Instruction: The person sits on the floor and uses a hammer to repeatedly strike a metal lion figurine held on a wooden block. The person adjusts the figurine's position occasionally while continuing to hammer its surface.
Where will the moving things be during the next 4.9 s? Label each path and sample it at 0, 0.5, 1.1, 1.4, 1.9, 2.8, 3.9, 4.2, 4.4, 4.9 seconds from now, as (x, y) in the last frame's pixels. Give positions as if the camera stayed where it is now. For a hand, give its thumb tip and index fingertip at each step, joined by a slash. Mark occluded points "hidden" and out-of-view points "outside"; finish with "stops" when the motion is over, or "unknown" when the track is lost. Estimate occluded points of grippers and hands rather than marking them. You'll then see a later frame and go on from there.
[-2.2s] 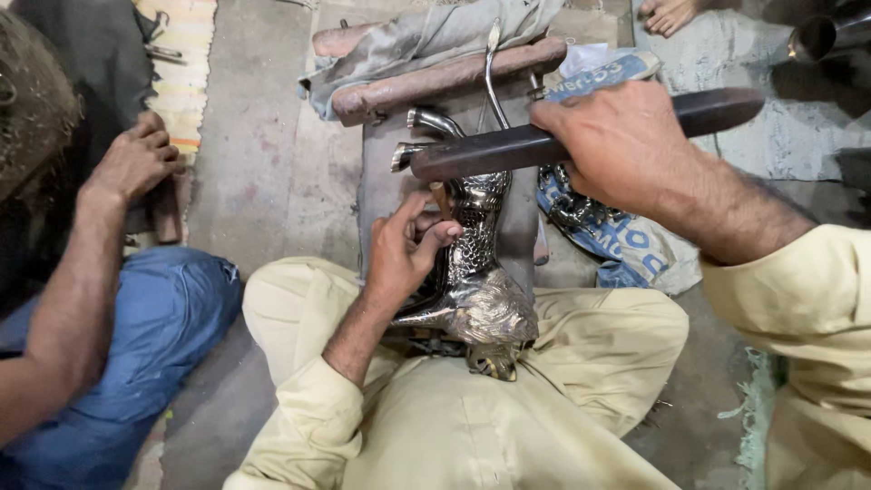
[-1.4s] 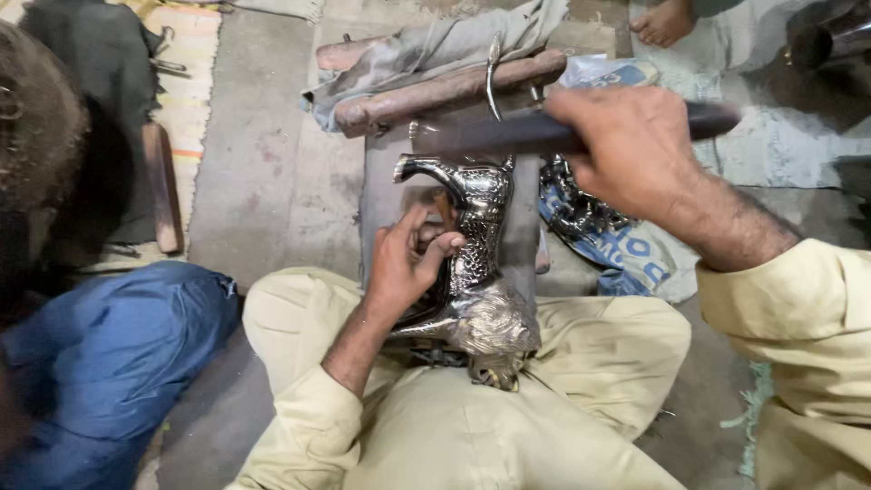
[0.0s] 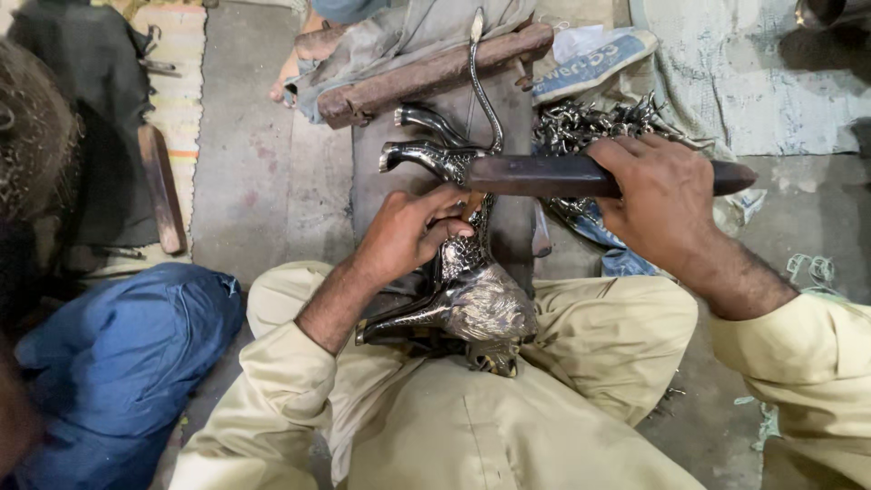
dark wooden mallet bar: (610, 177) (605, 169) (604, 182) (559, 142) (546, 121) (522, 100) (504, 109) (525, 103) (525, 102) (540, 97)
small orange-brown chisel: (471, 206) (473, 212) (435, 201) (427, 205) (425, 209) (424, 206) (409, 221) (413, 218) (415, 217) (406, 219)
left hand: (461, 228)/(468, 195) (463, 227)/(473, 193) (447, 226)/(438, 198) (445, 226)/(431, 200) (442, 228)/(421, 204) (441, 228)/(422, 210) (430, 228)/(411, 219) (433, 230)/(413, 216) (434, 230)/(416, 223) (428, 228)/(409, 218)
right hand: (602, 194)/(597, 162) (601, 181)/(604, 153) (594, 205)/(589, 169) (555, 156)/(557, 123) (550, 147)/(525, 103) (539, 130)/(529, 91) (511, 130)/(473, 103) (520, 128)/(473, 111) (511, 120)/(472, 111) (528, 120)/(488, 108)

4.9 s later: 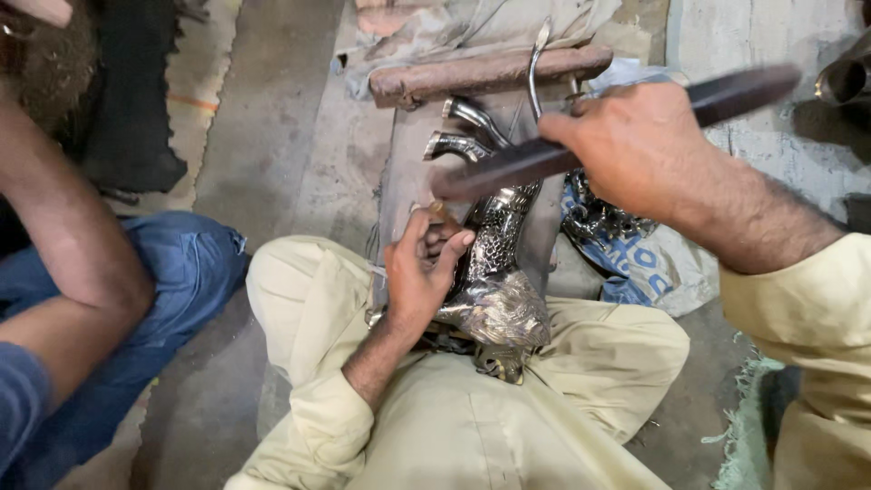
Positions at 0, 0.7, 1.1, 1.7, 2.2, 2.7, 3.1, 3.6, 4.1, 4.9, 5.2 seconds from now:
dark wooden mallet bar: (612, 133) (576, 120) (565, 121) (580, 127) (572, 125) (555, 118) (572, 117) (580, 168) (617, 268) (633, 289) (665, 284)
small orange-brown chisel: (446, 219) (444, 228) (446, 226) (445, 227) (445, 229) (446, 231) (448, 232) (433, 226) (533, 223) (540, 243) (539, 247)
left hand: (466, 233)/(449, 220) (467, 241)/(448, 233) (466, 238)/(447, 233) (469, 245)/(447, 235) (471, 243)/(445, 243) (470, 242)/(450, 240) (470, 245)/(450, 238) (459, 242)/(445, 224) (525, 247)/(538, 213) (520, 258)/(539, 238) (511, 251)/(539, 238)
right hand: (594, 151)/(559, 132) (564, 155)/(525, 116) (555, 145)/(518, 118) (575, 152)/(537, 137) (560, 145)/(518, 126) (543, 141)/(498, 110) (549, 137)/(502, 120) (587, 192)/(576, 171) (596, 299)/(593, 272) (635, 306)/(647, 269) (639, 290)/(665, 268)

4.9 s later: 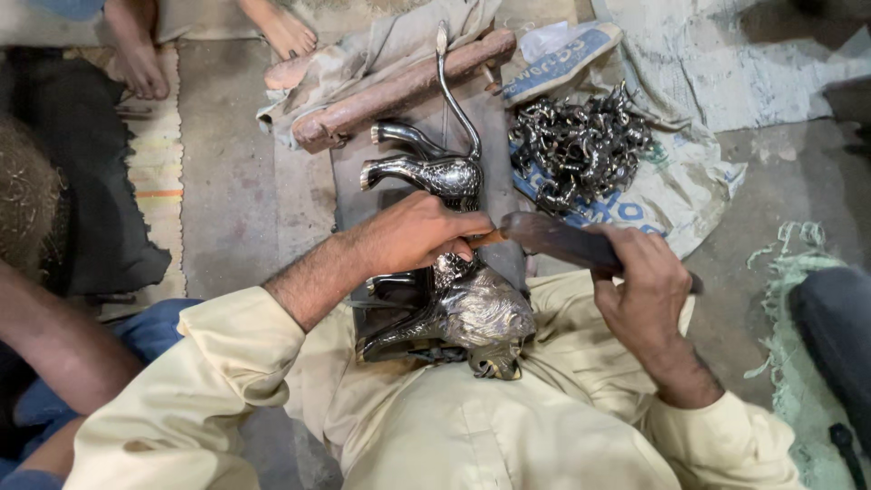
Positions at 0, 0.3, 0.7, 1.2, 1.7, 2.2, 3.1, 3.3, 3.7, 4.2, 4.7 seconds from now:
dark wooden mallet bar: (596, 250) (624, 236) (627, 242) (652, 242) (619, 235) (591, 238) (610, 242) (602, 250) (610, 227) (614, 199) (613, 213)
small orange-brown chisel: (486, 238) (486, 242) (487, 246) (483, 246) (476, 241) (478, 241) (479, 241) (461, 235) (465, 241) (465, 237) (466, 228)
left hand: (472, 258)/(482, 234) (462, 255)/(482, 234) (455, 252)/(485, 236) (455, 255)/(484, 242) (457, 253)/(477, 233) (459, 256)/(474, 235) (455, 258)/(472, 237) (450, 253)/(462, 231) (432, 254)/(462, 234) (437, 254)/(463, 230) (439, 250)/(459, 225)
right hand: (606, 265)/(600, 227) (603, 249)/(618, 220) (596, 246)/(619, 224) (607, 257)/(622, 233) (583, 245)/(610, 236) (608, 251)/(599, 215) (609, 251)/(604, 225) (608, 263)/(603, 226) (612, 241)/(596, 207) (603, 216)/(607, 182) (608, 223)/(599, 195)

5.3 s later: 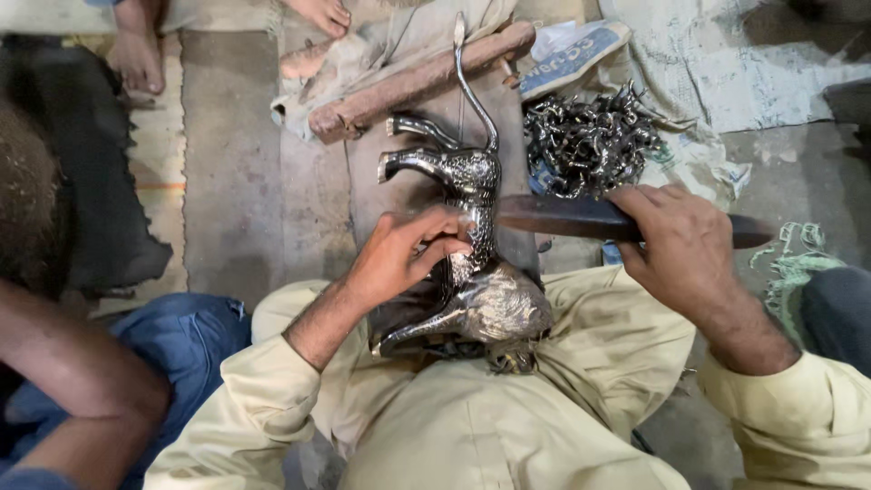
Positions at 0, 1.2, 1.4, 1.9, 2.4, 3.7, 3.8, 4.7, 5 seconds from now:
dark wooden mallet bar: (631, 222) (613, 173) (619, 169) (582, 178) (570, 156) (557, 163) (523, 154) (540, 124) (540, 115)
small orange-brown chisel: (463, 229) (468, 234) (467, 231) (451, 227) (444, 236) (427, 241) (424, 241) (425, 236) (428, 235)
left hand: (458, 245)/(468, 215) (451, 244)/(467, 222) (449, 246)/(466, 221) (461, 248)/(451, 215) (451, 250)/(442, 221) (449, 251)/(427, 245) (446, 251)/(423, 243) (450, 251)/(425, 242) (451, 243)/(428, 236)
right hand: (622, 239)/(614, 196) (608, 196)/(610, 152) (606, 182)/(612, 149) (580, 199)/(579, 161) (569, 176)/(551, 143) (548, 183)/(529, 160) (524, 172)/(501, 139) (538, 147)/(509, 131) (534, 149)/(496, 124)

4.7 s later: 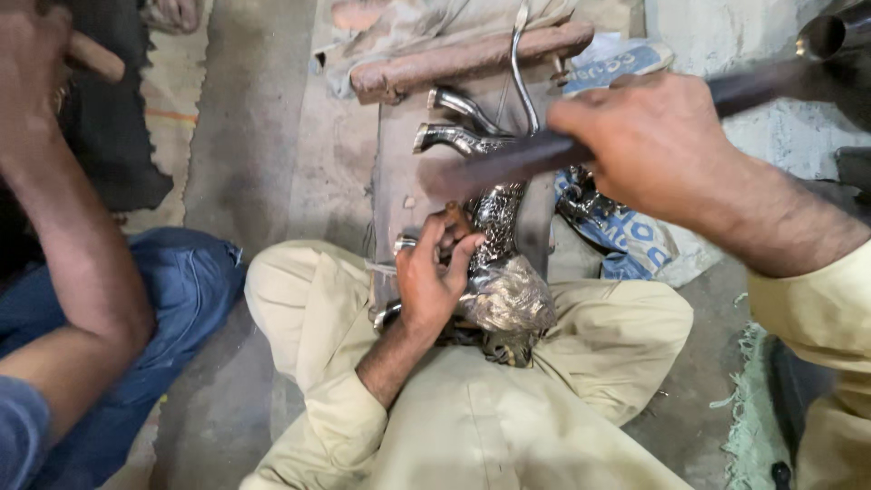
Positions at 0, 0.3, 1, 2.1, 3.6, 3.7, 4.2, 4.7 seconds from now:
dark wooden mallet bar: (606, 133) (609, 124) (595, 141) (609, 106) (600, 183) (615, 216) (609, 303) (630, 290)
small orange-brown chisel: (457, 220) (461, 220) (452, 231) (456, 239) (433, 214) (458, 200) (551, 251) (548, 250)
left hand: (480, 240)/(456, 227) (483, 233)/(460, 222) (477, 240)/(455, 233) (480, 243)/(458, 239) (460, 231)/(446, 207) (477, 227)/(471, 191) (524, 260)/(556, 242) (518, 254)/(550, 242)
right hand: (597, 155)/(573, 134) (593, 156)/(564, 124) (587, 171)/(565, 136) (567, 128)/(535, 111) (612, 213)/(623, 188) (600, 255)/(614, 234) (583, 324)/(591, 302) (632, 307)/(645, 274)

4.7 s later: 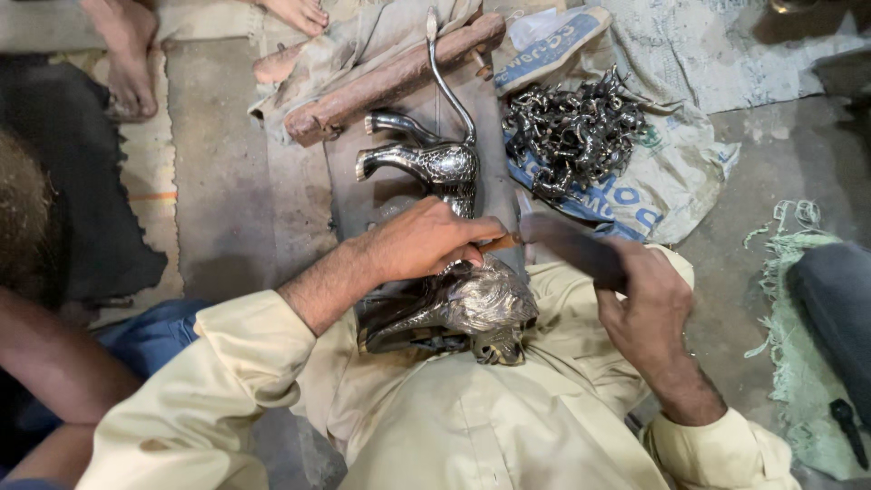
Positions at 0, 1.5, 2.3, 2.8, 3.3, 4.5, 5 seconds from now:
dark wooden mallet bar: (596, 259) (594, 251) (603, 241) (615, 239) (613, 246) (602, 219) (620, 205)
small orange-brown chisel: (499, 244) (494, 226) (496, 233) (501, 237) (499, 224) stops
left hand: (473, 256)/(498, 236) (481, 251)/(492, 217) (483, 257)/(499, 224) (483, 257)/(496, 230) (485, 248)/(497, 215) (480, 244)/(489, 213) (479, 247)/(496, 216)
right hand: (605, 274)/(605, 240) (578, 280)/(596, 249) (609, 254)/(605, 221) (619, 254)/(621, 220) (612, 259)/(607, 217) (589, 235)/(601, 209) (597, 235)/(619, 207)

